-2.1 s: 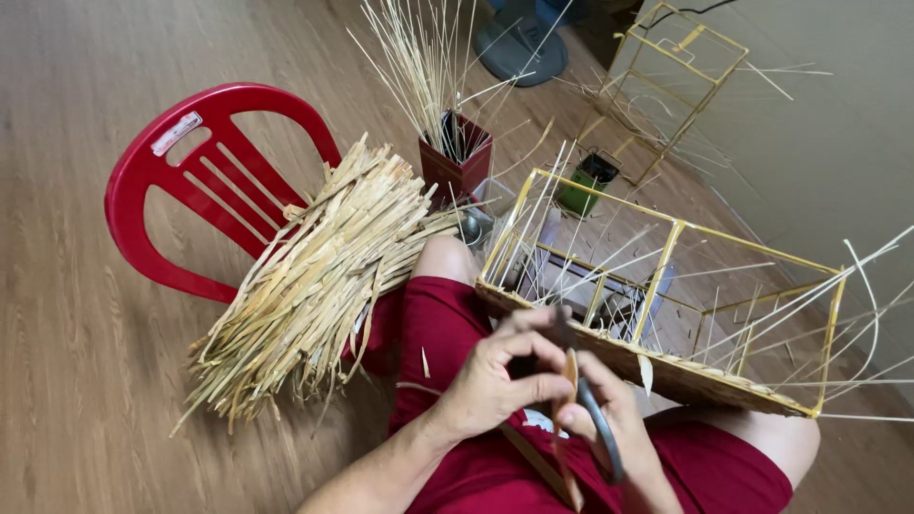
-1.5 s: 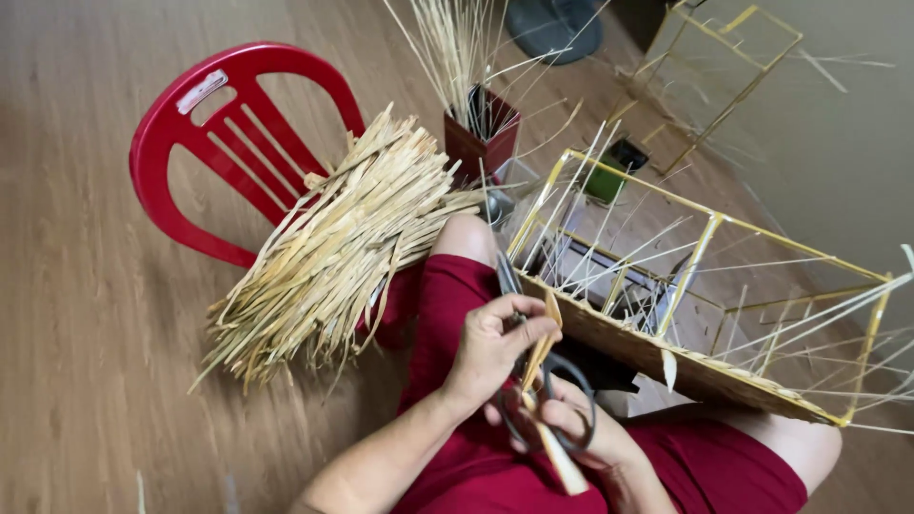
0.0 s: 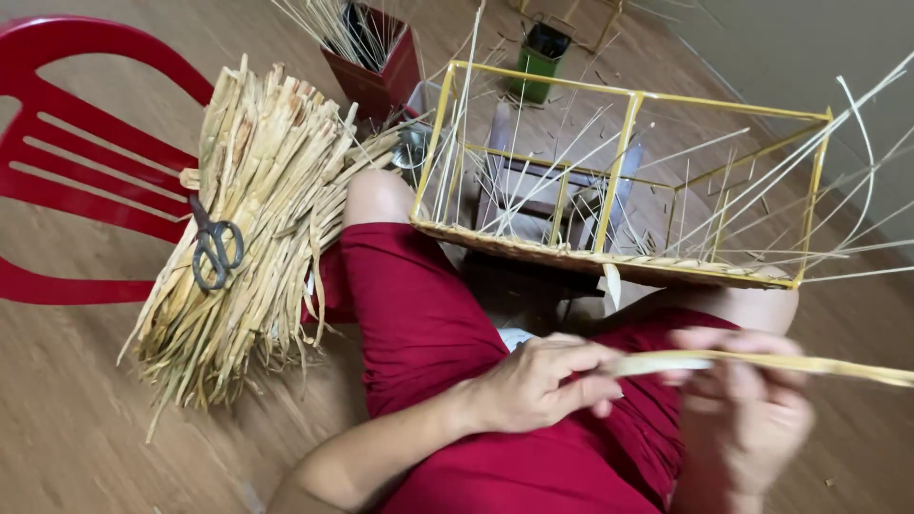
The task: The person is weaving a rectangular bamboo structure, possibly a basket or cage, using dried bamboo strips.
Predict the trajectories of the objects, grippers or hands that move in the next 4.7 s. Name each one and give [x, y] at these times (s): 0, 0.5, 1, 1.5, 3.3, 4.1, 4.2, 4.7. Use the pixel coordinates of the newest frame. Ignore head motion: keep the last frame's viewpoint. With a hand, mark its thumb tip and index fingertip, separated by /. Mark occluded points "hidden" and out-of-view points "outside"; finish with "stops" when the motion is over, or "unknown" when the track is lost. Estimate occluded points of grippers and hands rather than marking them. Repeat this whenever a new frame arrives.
long flat dried weaving strip: [757, 361] [697, 373] [673, 366] [660, 356] [786, 425] [675, 287] [675, 288] [706, 342]
left hand: [609, 391]/[624, 357] [537, 306]/[532, 301] [558, 312]/[547, 304] [431, 208]/[424, 193] [588, 267]/[601, 256] [595, 266]/[592, 260] stops
right hand: [734, 354]/[733, 356] [800, 396]/[780, 405] [594, 338]/[583, 326] [684, 281]/[690, 269] [853, 443]/[837, 419] [656, 291]/[668, 278] [644, 298]/[657, 282] [624, 280]/[640, 260]

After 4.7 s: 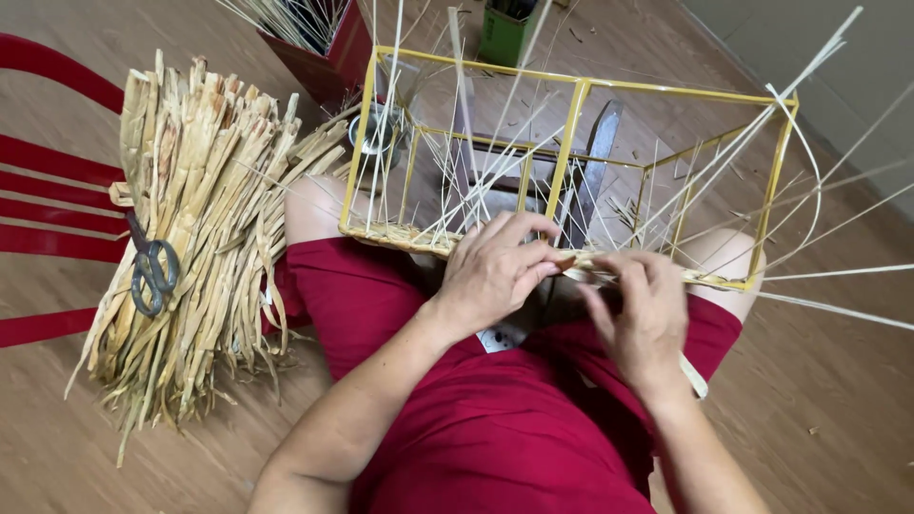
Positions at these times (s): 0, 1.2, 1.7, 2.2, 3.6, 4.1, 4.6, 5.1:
long flat dried weaving strip: [671, 350] [760, 204] [676, 91] [697, 131] [703, 107] [672, 106] [568, 132] [590, 393]
left hand: [555, 272]/[555, 257] [555, 266]/[556, 257] [562, 269]/[554, 261] [563, 269]/[552, 262] [555, 268]/[552, 255] [570, 287]/[558, 253] [555, 258]/[545, 252] [551, 256]/[540, 253]

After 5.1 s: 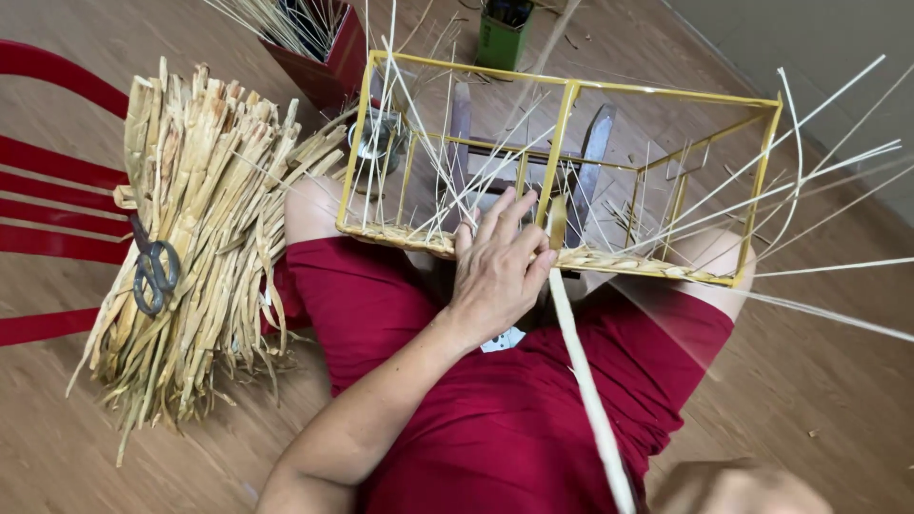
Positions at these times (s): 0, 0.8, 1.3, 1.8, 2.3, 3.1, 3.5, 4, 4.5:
long flat dried weaving strip: [588, 388] [705, 333] [684, 86] [667, 112] [705, 185] [705, 181] [702, 193] [678, 158] [751, 258]
yellow rectangular basket frame with partial weaving: [554, 178] [562, 180] [571, 170] [569, 172] [563, 173] [563, 170] [563, 172] stops
left hand: [550, 256]/[539, 252] [556, 267]/[561, 259] [574, 267]/[576, 238] [575, 274]/[564, 264] [571, 274]/[568, 257] [576, 272]/[568, 252] [562, 266]/[566, 250] [557, 260]/[558, 253] [558, 248]/[556, 246]

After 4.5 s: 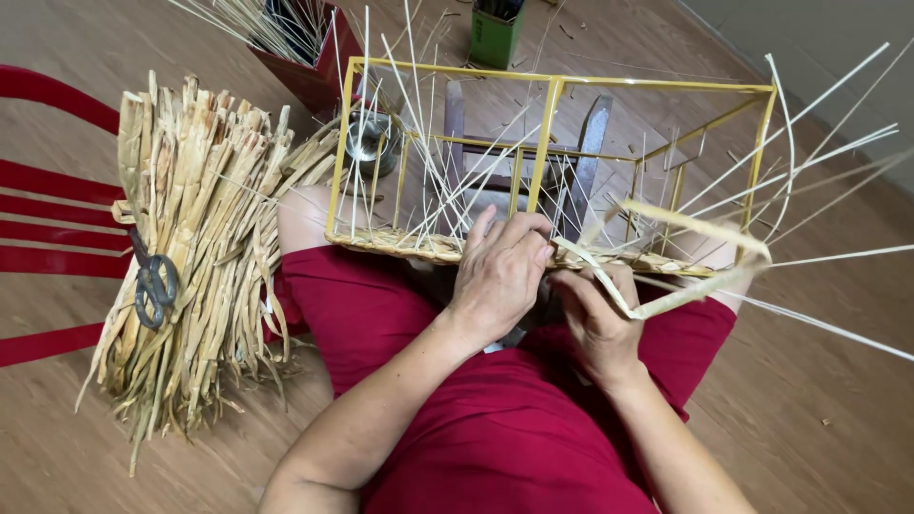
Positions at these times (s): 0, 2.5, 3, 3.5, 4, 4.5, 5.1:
long flat dried weaving strip: [743, 250] [648, 113] [690, 97] [657, 158] [635, 177] [627, 148] [636, 385]
left hand: [547, 249]/[545, 246] [568, 265]/[562, 258] [574, 270]/[566, 255] [561, 276]/[564, 254] [566, 275]/[568, 249] [572, 255]/[560, 259] [564, 251]/[553, 251]

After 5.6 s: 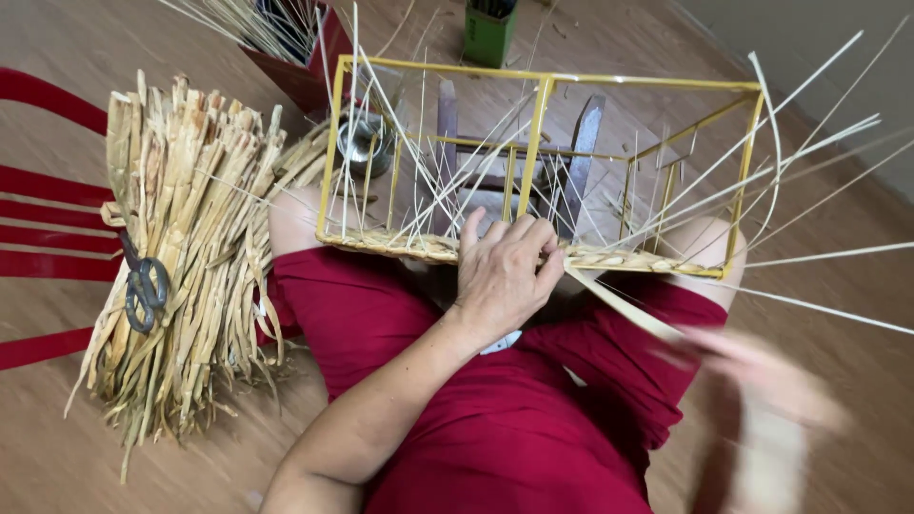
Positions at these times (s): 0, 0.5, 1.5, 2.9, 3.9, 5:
long flat dried weaving strip: [671, 336] [683, 168] [678, 188] [641, 190] [625, 384] [576, 405]
left hand: [559, 252]/[546, 250] [567, 313]/[564, 285] [577, 277]/[575, 264] [571, 270]/[572, 261] [571, 259]/[561, 257] [577, 247]/[572, 247]
right hand: [703, 362]/[676, 346] [822, 37]/[817, 45] [617, 156]/[602, 168] [606, 190]/[603, 177] [633, 430]/[627, 427] [583, 466]/[587, 441]

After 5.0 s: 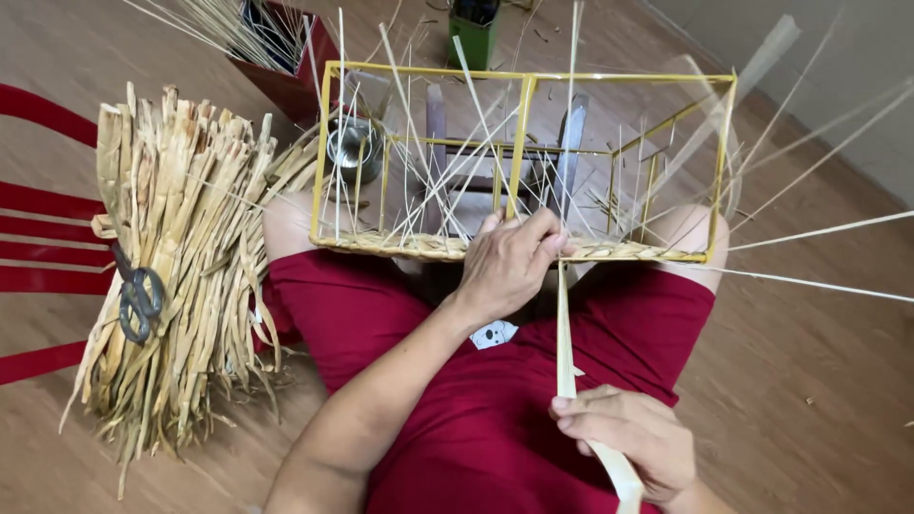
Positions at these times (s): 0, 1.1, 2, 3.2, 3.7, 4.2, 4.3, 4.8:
long flat dried weaving strip: [567, 385] [663, 110] [651, 119] [598, 185] [632, 374] [735, 161] [734, 129] [645, 78]
left hand: [563, 235]/[557, 235] [574, 265]/[568, 247] [565, 264]/[564, 234] [578, 240]/[563, 233] [580, 234]/[560, 235] [583, 238]/[576, 233] [582, 229]/[571, 234] [574, 218]/[565, 223]
right hand: [576, 443]/[579, 418] [668, 71]/[646, 100] [649, 99]/[632, 124] [612, 346]/[616, 347] [614, 321]/[604, 301] [761, 168]/[752, 137] [756, 173]/[759, 129] [603, 215]/[567, 190]

